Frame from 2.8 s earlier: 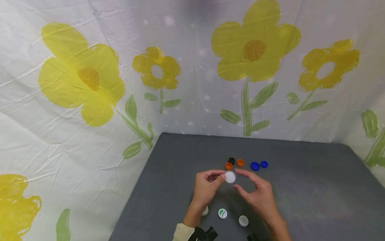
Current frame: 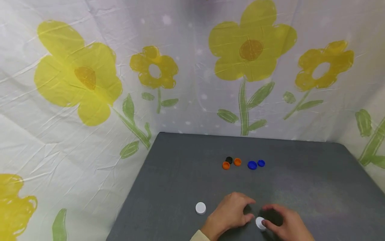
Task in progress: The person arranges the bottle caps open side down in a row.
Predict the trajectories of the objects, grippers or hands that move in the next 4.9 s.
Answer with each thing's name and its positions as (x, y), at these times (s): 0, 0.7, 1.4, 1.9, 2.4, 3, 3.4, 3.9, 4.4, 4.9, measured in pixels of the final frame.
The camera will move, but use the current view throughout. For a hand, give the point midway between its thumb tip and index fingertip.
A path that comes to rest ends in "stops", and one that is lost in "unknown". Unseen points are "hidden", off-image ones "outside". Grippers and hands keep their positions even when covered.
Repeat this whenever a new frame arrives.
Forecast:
left hand: (251, 209) (222, 169) (219, 160) (219, 162) (220, 163) (221, 164) (222, 164) (222, 158) (223, 161) (222, 171)
right hand: (256, 215) (238, 173) (229, 164) (227, 165) (226, 165) (225, 165) (225, 165) (226, 159) (228, 162) (227, 171)

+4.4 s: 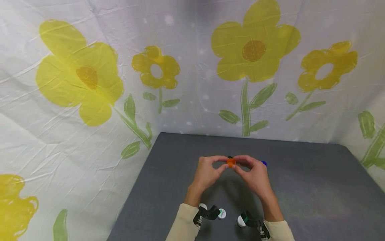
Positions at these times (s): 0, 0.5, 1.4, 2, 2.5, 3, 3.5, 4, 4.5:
orange bottle cap: (231, 163) (230, 173) (225, 175) (224, 177) (221, 175) (208, 181) (204, 191) stops
left hand: (225, 162) (223, 172) (220, 174) (218, 176) (215, 173) (203, 180) (199, 190) (198, 191) (203, 178)
right hand: (229, 163) (228, 172) (226, 174) (223, 178) (220, 176) (207, 182) (202, 193) (201, 194) (209, 178)

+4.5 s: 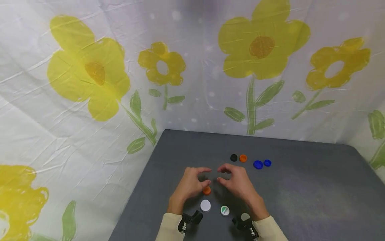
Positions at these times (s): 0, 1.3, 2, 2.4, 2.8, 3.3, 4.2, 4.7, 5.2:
black bottle cap: (233, 157) (233, 157) (234, 157) (235, 157) (234, 153) (236, 146) (237, 160) (236, 175) (237, 179)
left hand: (208, 176) (229, 152) (229, 155) (229, 155) (229, 152) (230, 145) (231, 159) (230, 174) (229, 176)
right hand: (214, 175) (233, 151) (232, 156) (232, 156) (231, 153) (233, 147) (236, 161) (234, 174) (236, 178)

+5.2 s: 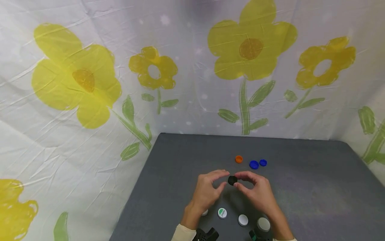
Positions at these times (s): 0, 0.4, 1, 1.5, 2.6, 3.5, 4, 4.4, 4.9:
black bottle cap: (232, 180) (231, 183) (227, 179) (228, 179) (223, 194) stops
left hand: (224, 178) (226, 181) (221, 178) (220, 175) (219, 192) (223, 171) (230, 149) (232, 146) (233, 154)
right hand: (231, 180) (229, 180) (228, 179) (227, 179) (221, 194) (234, 173) (240, 150) (240, 149) (238, 155)

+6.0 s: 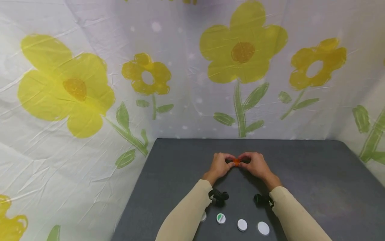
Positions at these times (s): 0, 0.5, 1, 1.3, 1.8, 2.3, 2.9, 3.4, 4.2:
orange bottle cap: (236, 162) (237, 157) (236, 160) (235, 167) (233, 182) (235, 184) (231, 184) (232, 185) (239, 189)
left hand: (232, 160) (232, 155) (230, 158) (229, 166) (228, 180) (228, 184) (226, 182) (225, 182) (234, 188)
right hand: (235, 161) (236, 156) (236, 159) (234, 167) (232, 181) (232, 182) (232, 183) (231, 184) (238, 188)

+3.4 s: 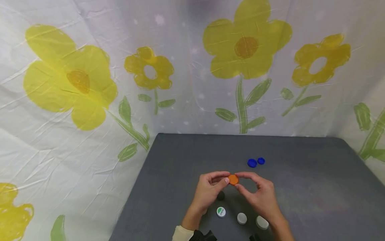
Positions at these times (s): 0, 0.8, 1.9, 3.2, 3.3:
orange bottle cap: (233, 179) (240, 184) (240, 198) stops
left hand: (226, 177) (235, 183) (236, 196) (242, 155) (243, 154)
right hand: (232, 179) (239, 183) (238, 197) (250, 155) (251, 153)

